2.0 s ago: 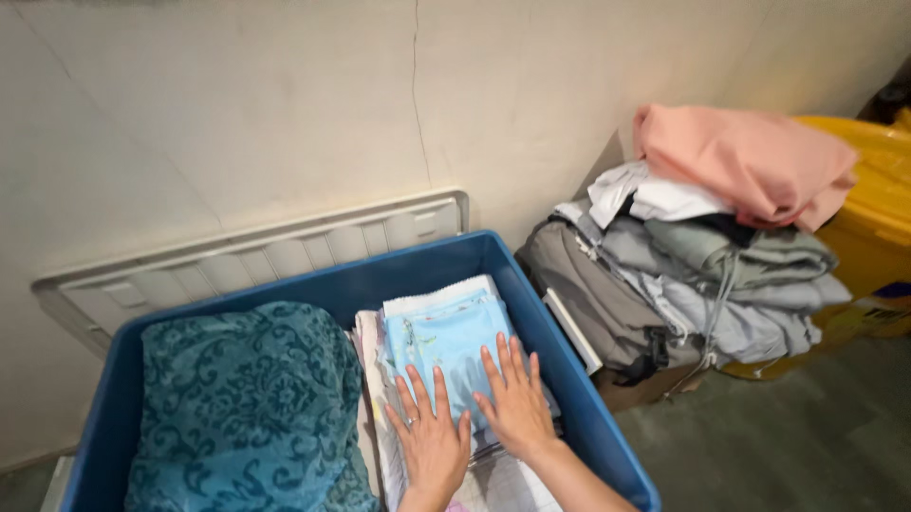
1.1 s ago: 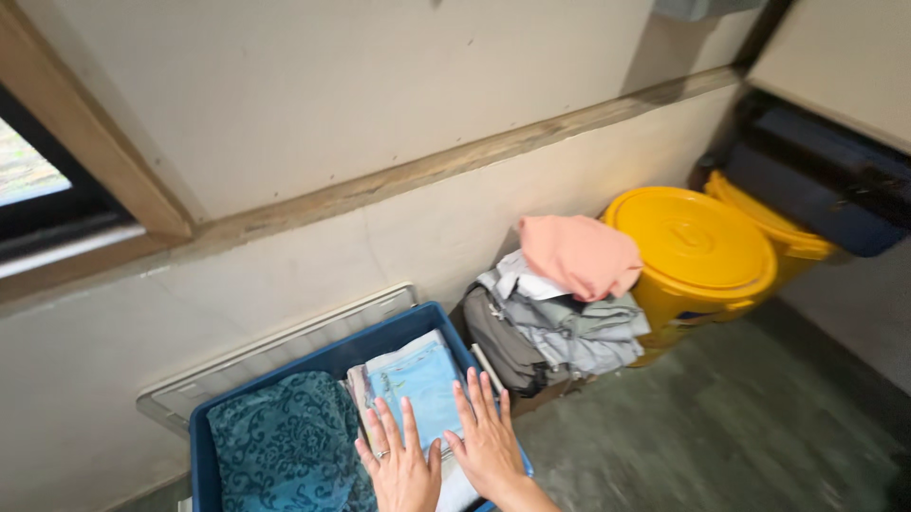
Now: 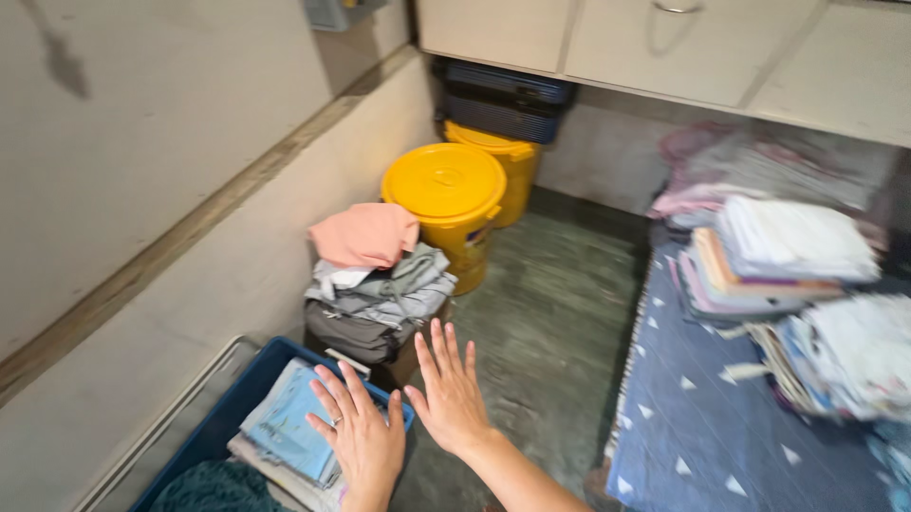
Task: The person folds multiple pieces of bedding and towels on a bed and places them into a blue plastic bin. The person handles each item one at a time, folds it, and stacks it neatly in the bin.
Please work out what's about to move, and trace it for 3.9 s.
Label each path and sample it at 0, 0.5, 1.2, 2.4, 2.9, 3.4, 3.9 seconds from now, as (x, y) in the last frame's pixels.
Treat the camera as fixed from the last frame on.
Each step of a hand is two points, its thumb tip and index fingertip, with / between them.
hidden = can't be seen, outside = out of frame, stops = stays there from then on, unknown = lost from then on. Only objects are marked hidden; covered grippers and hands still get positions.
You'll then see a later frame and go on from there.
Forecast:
white folded cloths with pale green patch: (868, 341) (868, 341) (868, 341) (868, 341) (868, 341) (868, 341) (887, 355)
left hand: (399, 393)/(339, 365) (502, 393)/(453, 343) (722, 437)/(683, 367) outside outside (852, 335)/(844, 306) (859, 331)/(839, 316)
right hand: (407, 390)/(420, 334) (503, 396)/(532, 344) (708, 441)/(755, 395) outside outside (889, 350)/outside (862, 362)/(886, 347)

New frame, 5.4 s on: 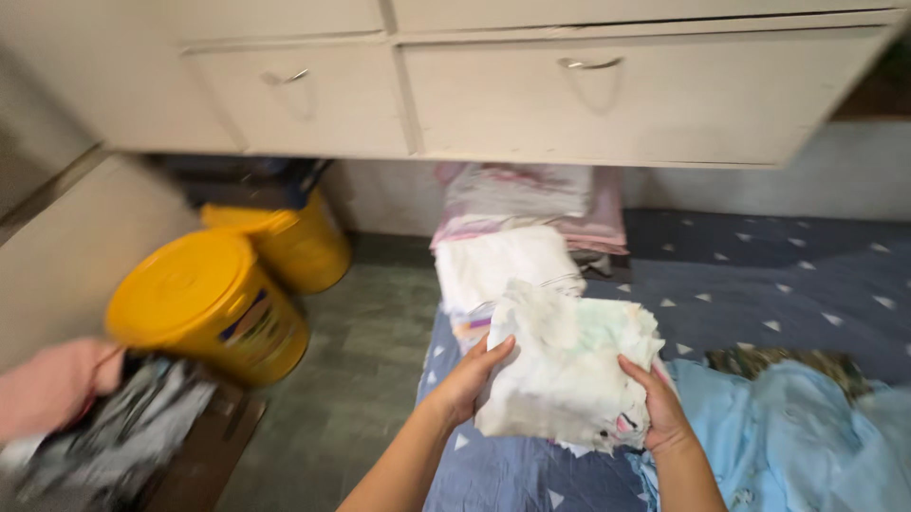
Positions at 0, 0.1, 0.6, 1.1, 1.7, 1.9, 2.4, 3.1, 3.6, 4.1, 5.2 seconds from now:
white folded cloths with pale green patch: (567, 367) (560, 374) (485, 402) (335, 448) outside outside outside outside outside outside outside
left hand: (509, 342)/(516, 332) (504, 354)/(508, 340) (404, 434)/(414, 410) outside/(254, 487) outside outside outside outside outside outside outside
right hand: (624, 362)/(618, 345) (609, 361)/(596, 348) (529, 370)/(518, 350) (379, 391)/(364, 373) (163, 495)/(161, 470) outside/(90, 510) outside outside outside outside outside

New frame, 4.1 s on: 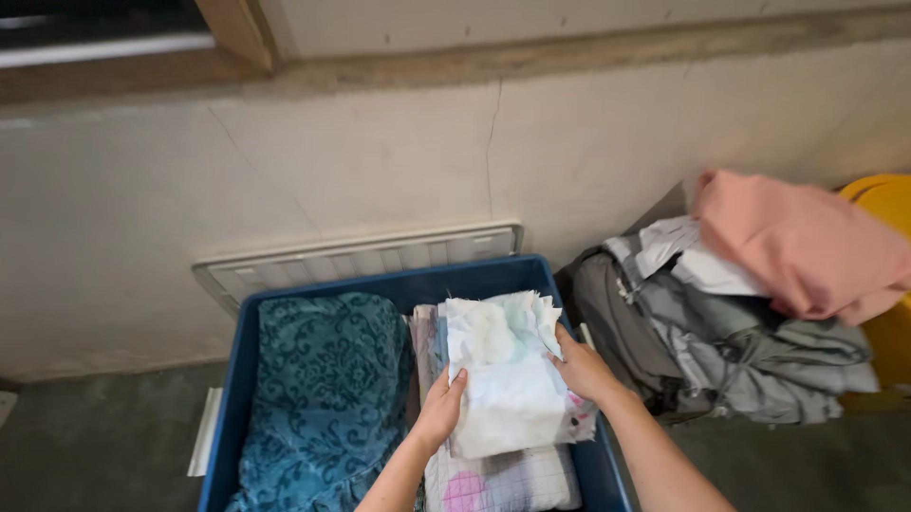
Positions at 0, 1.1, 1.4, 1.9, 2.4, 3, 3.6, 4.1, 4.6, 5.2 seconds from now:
left hand: (464, 372)/(466, 358) (473, 382)/(460, 347) (478, 367)/(480, 338) (501, 372)/(494, 343) (507, 381)/(491, 350) (507, 384)/(491, 354) (556, 426)/(571, 400) (514, 402)/(517, 379) (489, 406)/(481, 372) (481, 381)/(470, 345)
right hand: (548, 355)/(552, 322) (532, 362)/(535, 330) (537, 355)/(524, 325) (498, 387)/(519, 352) (497, 332)/(501, 304) (480, 326)/(484, 299) (448, 344)/(452, 314) (520, 351)/(528, 322) (513, 385)/(530, 355) (499, 369)/(517, 335)

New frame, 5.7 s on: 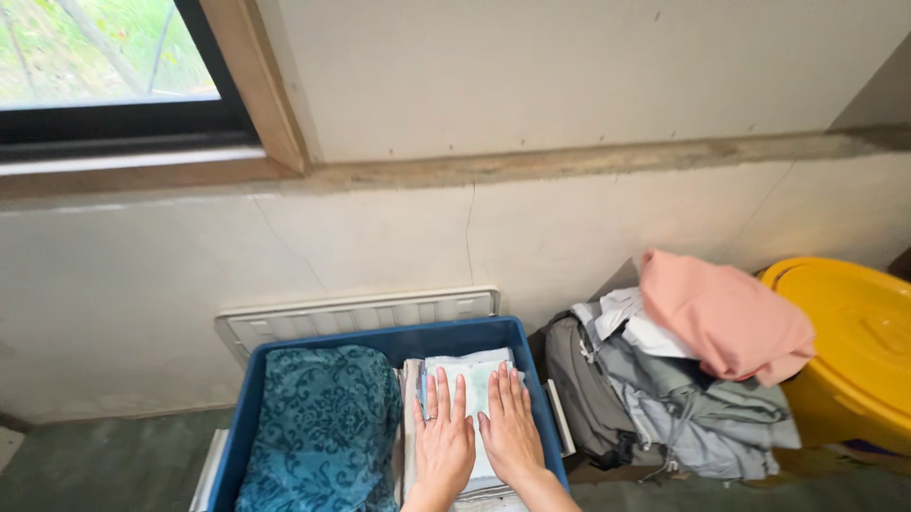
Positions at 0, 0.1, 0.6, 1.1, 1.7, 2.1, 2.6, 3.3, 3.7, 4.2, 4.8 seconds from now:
left hand: (468, 421)/(458, 377) (473, 420)/(460, 375) (522, 447)/(490, 379) (622, 503)/(565, 405) outside outside unknown
right hand: (482, 414)/(498, 372) (486, 415)/(501, 370) (527, 443)/(526, 391) (619, 485)/(639, 411) outside outside unknown

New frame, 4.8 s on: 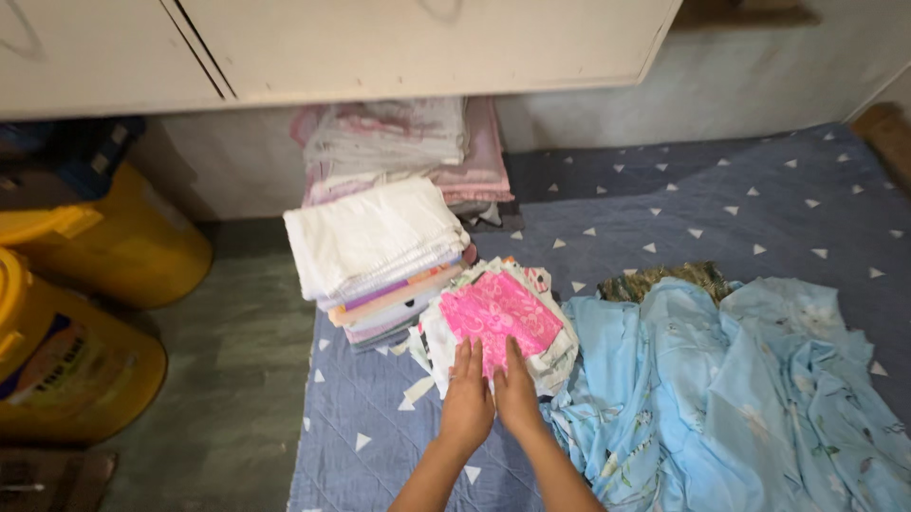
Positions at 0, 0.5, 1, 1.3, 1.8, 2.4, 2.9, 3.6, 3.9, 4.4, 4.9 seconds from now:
pink floral cloth: (500, 317) (500, 317) (502, 317) (500, 317) (475, 310) (486, 294) (471, 313) (460, 330) (459, 301) (399, 224) (415, 237)
left hand: (484, 380)/(475, 341) (498, 377)/(496, 343) (501, 380)/(498, 352) (515, 382)/(494, 342) (479, 361)/(450, 317) (443, 343)/(440, 330) (443, 327)/(436, 317) (427, 312)/(434, 313) (434, 303)/(427, 290) (381, 235)/(340, 227) (433, 317)/(424, 300)
right hand: (497, 367)/(511, 337) (517, 359)/(540, 351) (539, 337)/(549, 338) (533, 324)/(533, 323) (481, 322)/(475, 317) (510, 282)/(496, 277) (483, 297)/(465, 297) (484, 318)/(475, 303) (487, 299)/(482, 277) (443, 254)/(443, 214) (482, 338)/(474, 329)

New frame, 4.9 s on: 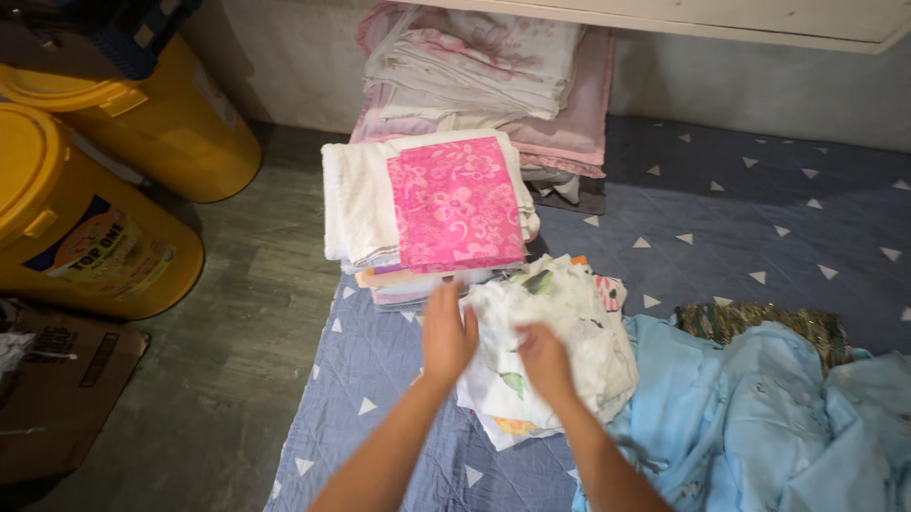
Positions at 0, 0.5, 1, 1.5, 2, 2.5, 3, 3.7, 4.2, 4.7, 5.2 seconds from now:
white folded cloths with butterfly print: (538, 338) (533, 340) (543, 324) (550, 332) (632, 355) (515, 453) (389, 481) outside outside outside outside
left hand: (468, 310)/(461, 287) (487, 383)/(475, 382) (486, 340)/(443, 309) (554, 391)/(562, 375) (558, 447)/(542, 393) (497, 387)/(530, 344) (339, 447)/(392, 372) outside outside outside outside
right hand: (522, 343)/(516, 329) (501, 428)/(520, 370) (585, 386)/(618, 359) (629, 383)/(567, 366) (631, 377)/(623, 352) outside/(501, 415) (435, 393)/(457, 338) outside unknown

